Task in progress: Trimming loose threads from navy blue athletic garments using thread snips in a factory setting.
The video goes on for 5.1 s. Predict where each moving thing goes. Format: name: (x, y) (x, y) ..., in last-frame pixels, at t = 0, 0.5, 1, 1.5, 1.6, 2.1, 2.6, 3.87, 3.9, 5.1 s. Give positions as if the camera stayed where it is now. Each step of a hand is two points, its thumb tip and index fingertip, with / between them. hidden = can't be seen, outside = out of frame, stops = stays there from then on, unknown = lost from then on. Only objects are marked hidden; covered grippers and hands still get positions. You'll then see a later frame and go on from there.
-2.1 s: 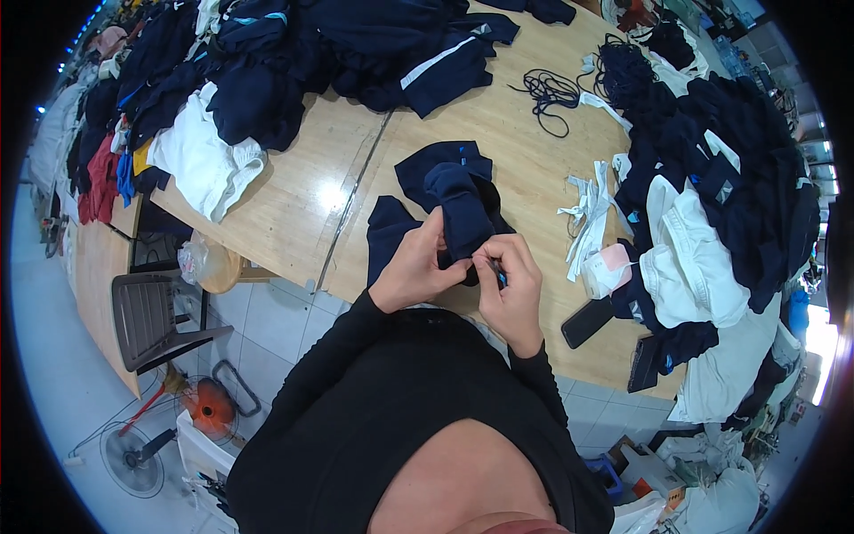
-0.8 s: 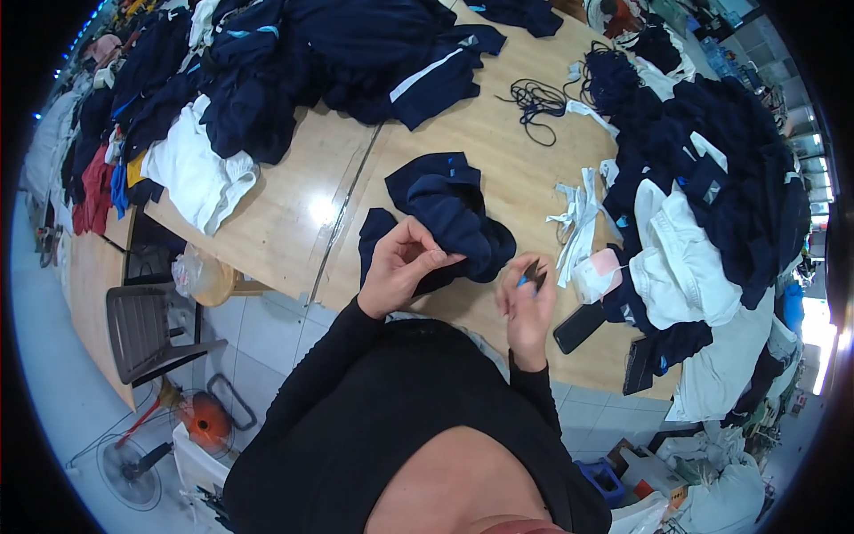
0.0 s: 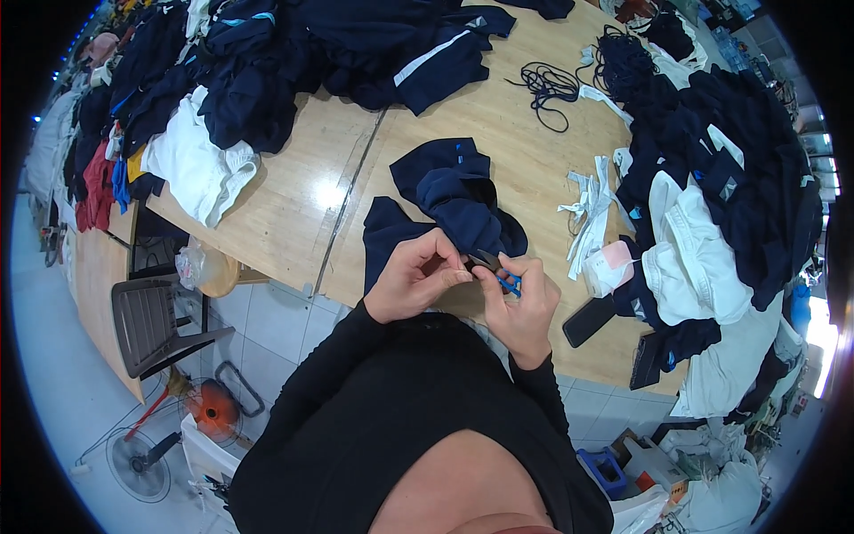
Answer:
navy blue shorts with a small light-blue logo: (444, 211) (444, 209) (436, 228) (458, 220) (468, 221) (472, 224) (474, 212) (472, 241) (468, 240) (449, 242)
blue-handled thread snips: (499, 275) (505, 274) (601, 286) (550, 281) (559, 279) (562, 282) (566, 277) (576, 276) (580, 280) (530, 278)
left hand: (466, 275)/(455, 268) (465, 272)/(454, 268) (286, 233)/(244, 214) (415, 221)/(417, 244) (393, 201)/(398, 224) (393, 203)/(402, 224) (500, 263)/(501, 253) (445, 284)/(441, 278) (427, 276)/(422, 270) (359, 234)/(369, 225)
right hand: (478, 270)/(503, 263) (486, 265)/(505, 268) (586, 261)/(598, 260) (562, 254)/(547, 267) (573, 253)/(558, 266) (575, 257)/(568, 267) (558, 252)/(547, 249) (552, 264)/(553, 264) (557, 262)/(557, 265) (513, 269)/(510, 277)

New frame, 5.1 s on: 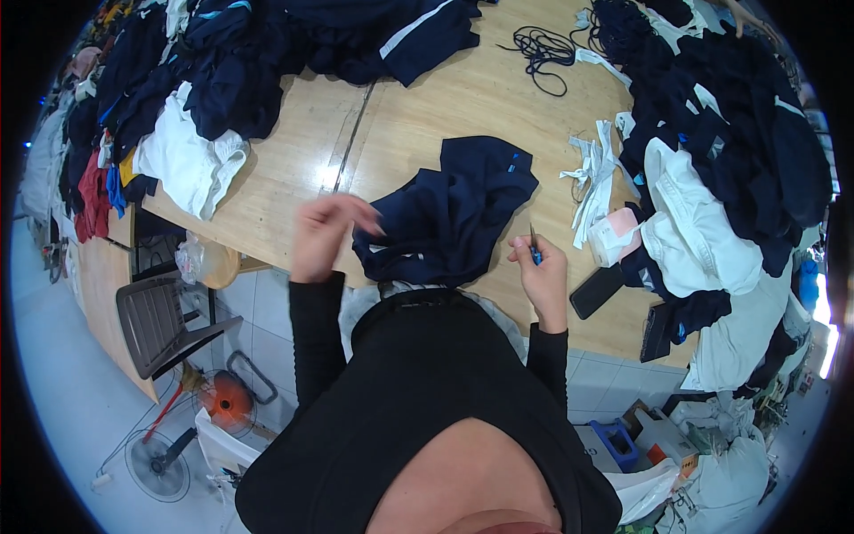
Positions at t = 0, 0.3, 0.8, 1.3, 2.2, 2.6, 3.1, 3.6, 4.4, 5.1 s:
navy blue shorts with a small light-blue logo: (447, 214) (451, 212) (508, 213) (516, 216) (508, 215) (505, 214) stops
blue-handled thread snips: (535, 248) (504, 244) (562, 259) (578, 249) (564, 271) (579, 263) (524, 271) (555, 259) (570, 256) (539, 264)
left hand: (353, 210)/(363, 201) (386, 251)/(378, 226) (475, 253)/(473, 247) (486, 266)/(489, 252) (467, 272)/(472, 233) (459, 262)/(467, 224) (448, 260)/(460, 226) (454, 261)/(458, 225) (450, 258)/(462, 231) (451, 260)/(469, 229)
right hand: (517, 239)/(514, 247) (486, 241)/(489, 248) (581, 226)/(571, 240) (571, 225)/(560, 224) (539, 249)/(546, 249) (557, 244)/(562, 236) (494, 272)/(519, 257) (522, 252)/(545, 237) (539, 234)/(542, 235) (505, 244)/(511, 242)

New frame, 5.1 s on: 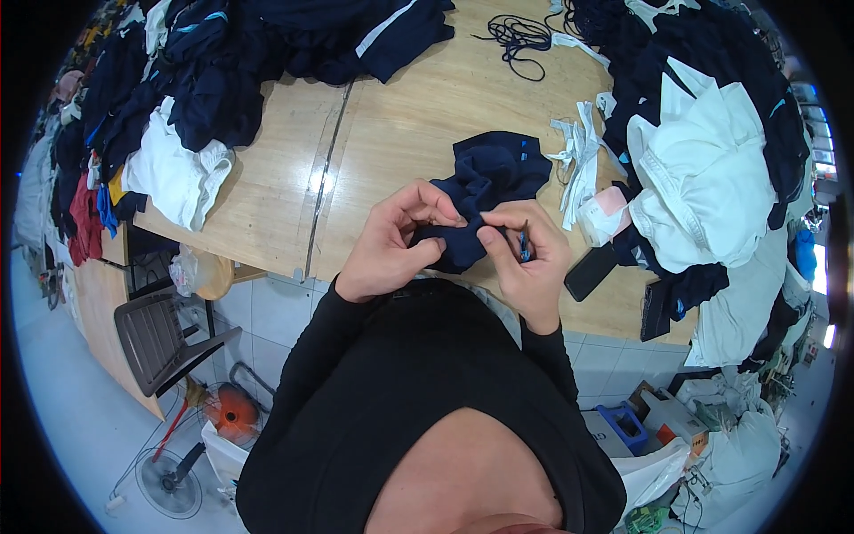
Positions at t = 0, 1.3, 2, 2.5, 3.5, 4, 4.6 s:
navy blue shorts with a small light-blue logo: (480, 194) (479, 196) (478, 204) (476, 205) (483, 209) (483, 207) (472, 212)
blue-handled thread snips: (524, 244) (516, 241) (515, 243) (504, 246) (508, 264) (545, 250) (567, 231)
left hand: (435, 248)/(450, 215) (423, 239)/(440, 198) (423, 241)/(435, 198) (428, 245)/(443, 199) (457, 276)/(460, 214) (462, 266)/(464, 211) (448, 219)/(447, 189)
right hand: (488, 227)/(494, 224) (495, 240)/(513, 214) (490, 242)/(509, 229) (488, 248)/(504, 235) (484, 269)/(502, 252) (503, 253)/(527, 232) (540, 223)/(537, 219)

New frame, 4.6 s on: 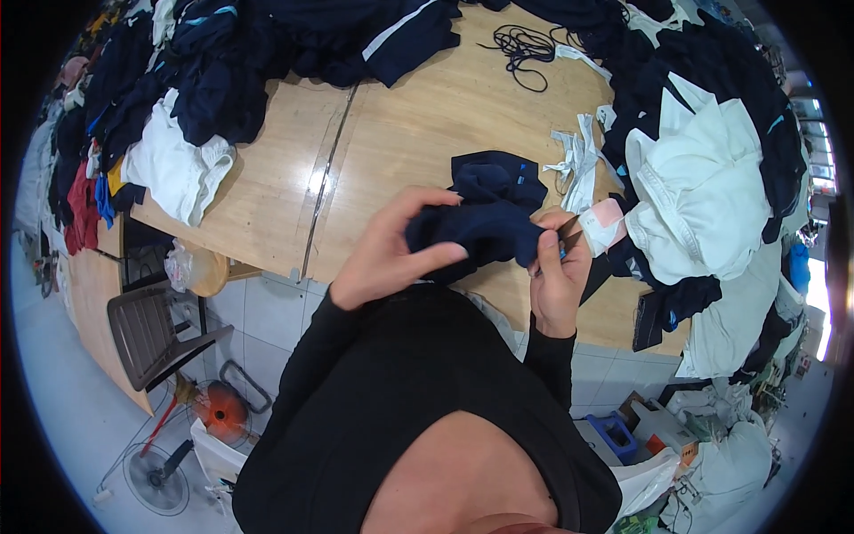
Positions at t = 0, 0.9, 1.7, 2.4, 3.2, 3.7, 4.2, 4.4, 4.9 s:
navy blue shorts with a small light-blue logo: (480, 218) (470, 243) (475, 240) (447, 218) stops
blue-handled thread snips: (566, 240) (584, 270) (563, 228) (522, 188) (524, 194) stops
left hand: (449, 225)/(450, 195) (395, 193)/(414, 223) (449, 237)/(453, 189) (316, 460)/(385, 455) (299, 425)/(316, 405) (304, 413)/(317, 401) (303, 412)/(315, 406) (302, 419)/(315, 412) (309, 432)/(321, 424)
right hand: (540, 232)/(537, 228) (559, 252)/(557, 256) (536, 217)/(539, 215) (515, 189)/(528, 180) (412, 500)/(357, 435) (420, 483)/(367, 431) (396, 510)/(349, 458) (409, 485)/(377, 433) (467, 458)/(402, 419)

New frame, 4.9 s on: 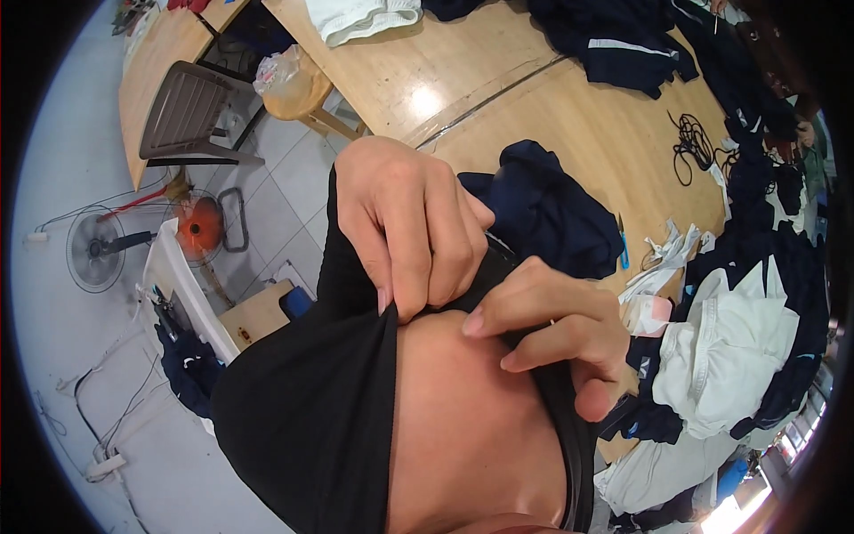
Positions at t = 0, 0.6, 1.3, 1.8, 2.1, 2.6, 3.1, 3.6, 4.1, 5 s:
left hand: (382, 313)/(402, 314) (389, 299)/(401, 303) (433, 323)/(487, 307) (446, 388)/(502, 362) (393, 408)/(452, 373) (501, 364)/(532, 338) (589, 302)/(598, 294) (595, 272)/(593, 280) (530, 317)/(532, 308) (546, 349)/(546, 326)
right hand: (595, 426)/(511, 360) (607, 449)/(532, 378) (546, 484)/(493, 445) (523, 477)/(476, 452) (536, 458)/(477, 431) (597, 447)/(539, 418) (645, 397)/(600, 357) (590, 421)/(558, 377) (551, 413)/(535, 378) (496, 402)/(502, 395)

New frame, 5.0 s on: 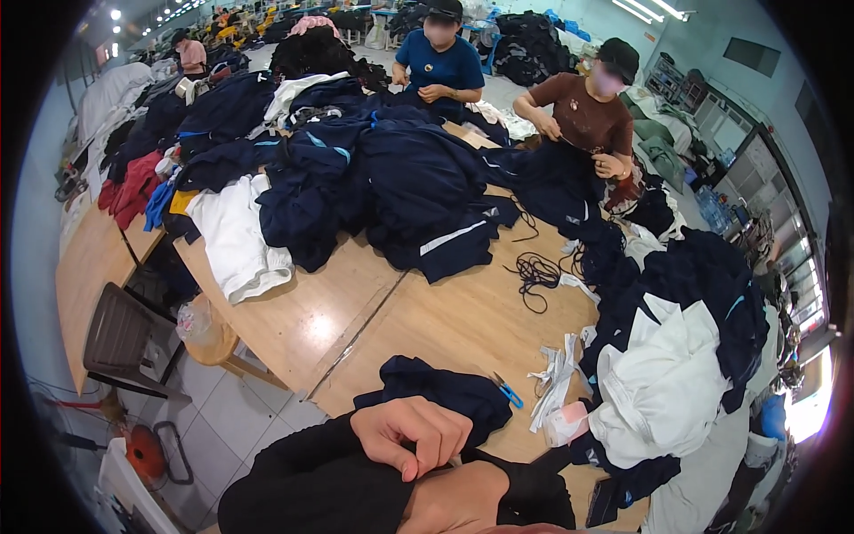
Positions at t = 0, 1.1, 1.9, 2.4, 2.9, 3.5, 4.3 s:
left hand: (402, 486)/(413, 476) (365, 494)/(391, 487) (373, 502)/(398, 493) (373, 494)/(395, 490) (397, 488)/(414, 474) (398, 527)/(415, 500) (396, 514)/(405, 500)
right hand: (419, 533)/(423, 529) outside/(345, 529) outside (507, 525)/outside (386, 533)/(388, 527) (344, 522)/(350, 515) outside

